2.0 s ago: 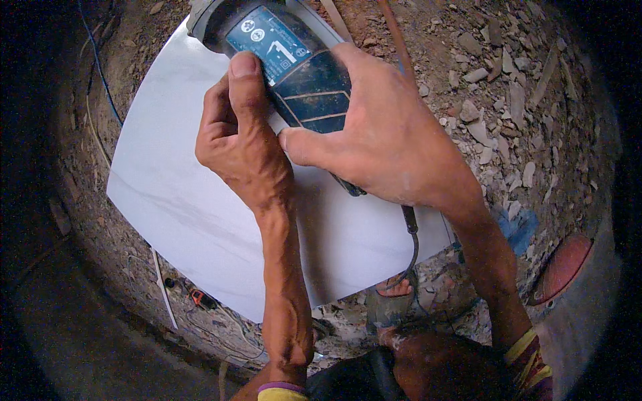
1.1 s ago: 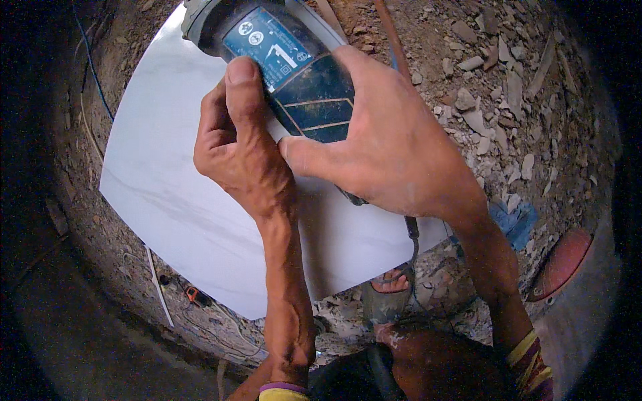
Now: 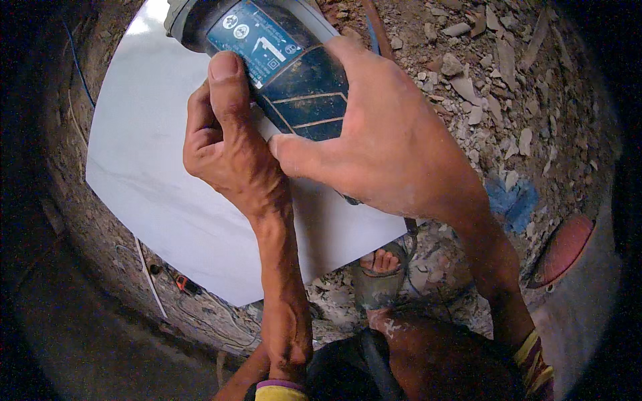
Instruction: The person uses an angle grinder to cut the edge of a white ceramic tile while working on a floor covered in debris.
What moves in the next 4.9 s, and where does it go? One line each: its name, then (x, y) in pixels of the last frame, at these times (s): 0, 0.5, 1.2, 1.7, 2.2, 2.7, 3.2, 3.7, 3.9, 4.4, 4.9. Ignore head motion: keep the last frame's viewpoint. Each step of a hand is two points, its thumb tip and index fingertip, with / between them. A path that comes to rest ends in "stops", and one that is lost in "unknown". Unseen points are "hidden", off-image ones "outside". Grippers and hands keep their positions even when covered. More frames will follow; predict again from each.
blue corded angle grinder: (281, 66) (300, 84) (325, 107) (335, 123) (347, 141) (356, 155) (367, 167) (374, 177) (378, 184) (387, 195) (392, 203)
left hand: (217, 59)/(241, 67) (233, 77)/(251, 79) (266, 99)/(273, 94) (278, 115)/(281, 109) (295, 130)/(294, 123) (310, 145)/(305, 136) (324, 155)/(314, 145) (334, 166)/(321, 155) (330, 172)/(334, 169) (339, 181)/(341, 180) (347, 190)/(333, 175)
right hand: (298, 137)/(323, 82) (307, 155)/(330, 101) (330, 180)/(349, 124) (336, 196)/(356, 138) (344, 207)/(358, 146) (355, 215)/(369, 156) (364, 222)/(378, 160) (373, 227)/(387, 174) (376, 231)/(388, 179) (382, 239)/(396, 186) (385, 249)/(401, 193)

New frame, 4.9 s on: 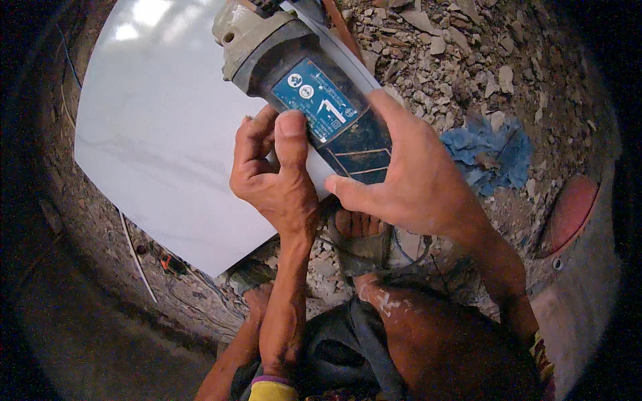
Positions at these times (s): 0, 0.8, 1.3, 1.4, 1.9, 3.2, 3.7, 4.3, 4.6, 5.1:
blue corded angle grinder: (339, 125) (350, 136) (355, 145) (358, 147) (367, 158) (385, 180) (392, 193) (399, 202) (404, 206) (407, 212)
left hand: (282, 111)/(276, 108) (218, 111)/(190, 104) (214, 110)/(185, 105) (221, 109)/(192, 102) (220, 108)/(191, 102) (217, 107)/(187, 101) (217, 108)/(189, 100) (215, 108)/(186, 104) (218, 106)/(187, 101) (213, 106)/(179, 102)
right hand: (338, 179)/(351, 117) (346, 193)/(365, 140) (349, 199)/(367, 143) (354, 201)/(370, 144) (360, 209)/(378, 152) (380, 227)/(392, 175) (385, 235)/(401, 185) (390, 242)/(404, 190) (394, 248)/(405, 195) (395, 257)/(407, 198)

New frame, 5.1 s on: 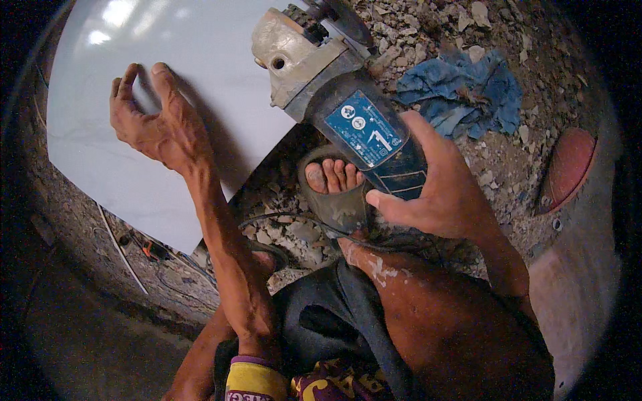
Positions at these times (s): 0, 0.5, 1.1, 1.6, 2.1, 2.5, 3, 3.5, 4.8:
blue corded angle grinder: (382, 150) (391, 159) (368, 134) outside hidden hidden hidden hidden hidden
left hand: (161, 65)/(133, 71) (165, 62)/(137, 68) (148, 64)/(129, 69) unknown
right hand: (374, 204)/(381, 135) (381, 209)/(392, 132) (359, 184)/(367, 108) (132, 11)/outside outside outside outside outside outside

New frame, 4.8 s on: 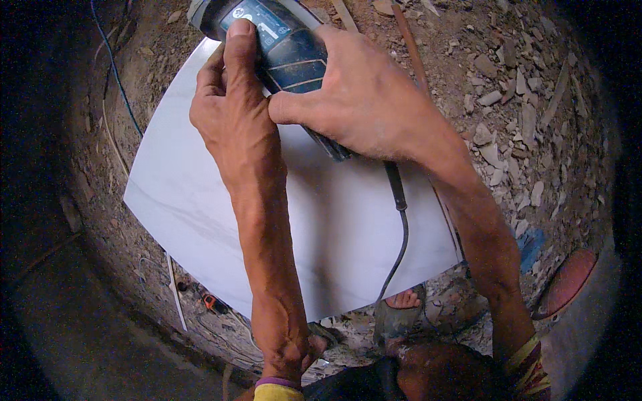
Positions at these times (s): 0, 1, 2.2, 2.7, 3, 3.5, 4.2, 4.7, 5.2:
blue corded angle grinder: (275, 38) (288, 49) (297, 62) (299, 63) (303, 66) (303, 70) (309, 77) (316, 88) (317, 88)
left hand: (239, 20)/(249, 42) (252, 28)/(249, 51) (260, 39)/(260, 55) (263, 41)/(259, 60) (265, 43)/(260, 61) (269, 49)/(264, 64) (274, 53)/(268, 70) (285, 64)/(270, 79) (286, 66)/(268, 81)
right hand: (289, 109)/(299, 80) (298, 120)/(310, 84) (304, 134)/(310, 97) (311, 135)/(320, 100) (303, 137)/(327, 102) (316, 139)/(326, 100) (320, 148)/(331, 110) (326, 154)/(343, 111) (323, 155)/(339, 112)

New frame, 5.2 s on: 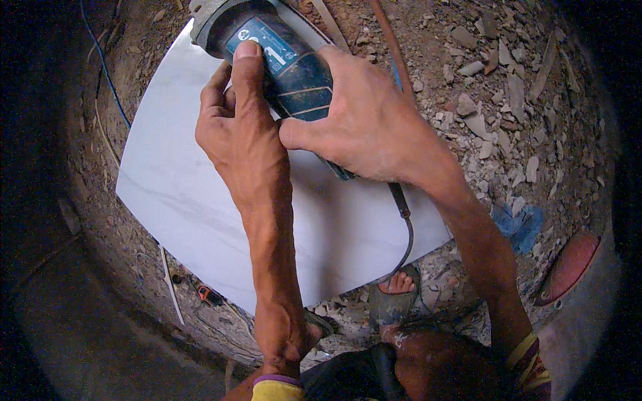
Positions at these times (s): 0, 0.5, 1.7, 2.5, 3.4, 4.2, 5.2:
blue corded angle grinder: (284, 64) (291, 73) (303, 84) (312, 96) (326, 111) (337, 120) (347, 136)
left hand: (247, 43)/(241, 64) (255, 51)/(247, 70) (269, 65)/(255, 78) (279, 74)/(261, 86) (294, 89)/(270, 99) (306, 101)/(278, 107) (317, 114)/(289, 117)
right hand: (293, 127)/(310, 87) (304, 136)/(320, 93) (309, 149)/(337, 108) (323, 157)/(338, 111) (336, 170)/(346, 122) (344, 177)/(355, 131) (349, 193)/(363, 136)

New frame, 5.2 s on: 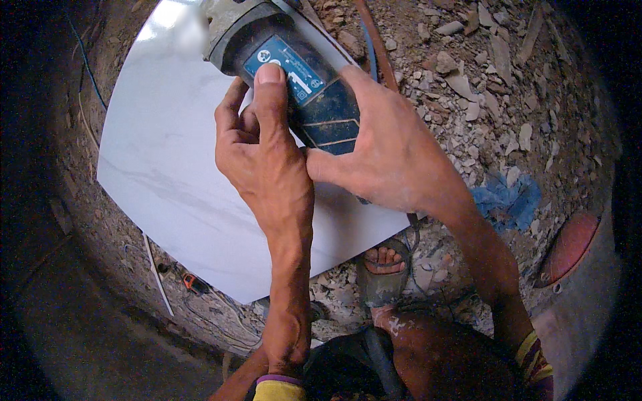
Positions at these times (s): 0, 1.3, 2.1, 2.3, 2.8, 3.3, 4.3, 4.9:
blue corded angle grinder: (309, 91) (308, 84) (316, 98) (315, 101) (322, 107) (313, 90) (320, 109) (319, 116)
left hand: (268, 64)/(251, 81) (265, 61)/(248, 77) (274, 72)/(257, 87) (273, 76)/(254, 91) (278, 77)/(255, 90) (265, 58)/(247, 77) (273, 78)/(257, 87) (274, 83)/(255, 92)
right hand: (315, 152)/(329, 93) (310, 148)/(329, 97) (319, 166)/(336, 111) (319, 165)/(334, 106) (322, 170)/(338, 109) (312, 160)/(328, 101) (321, 178)/(334, 117) (318, 179)/(334, 118)

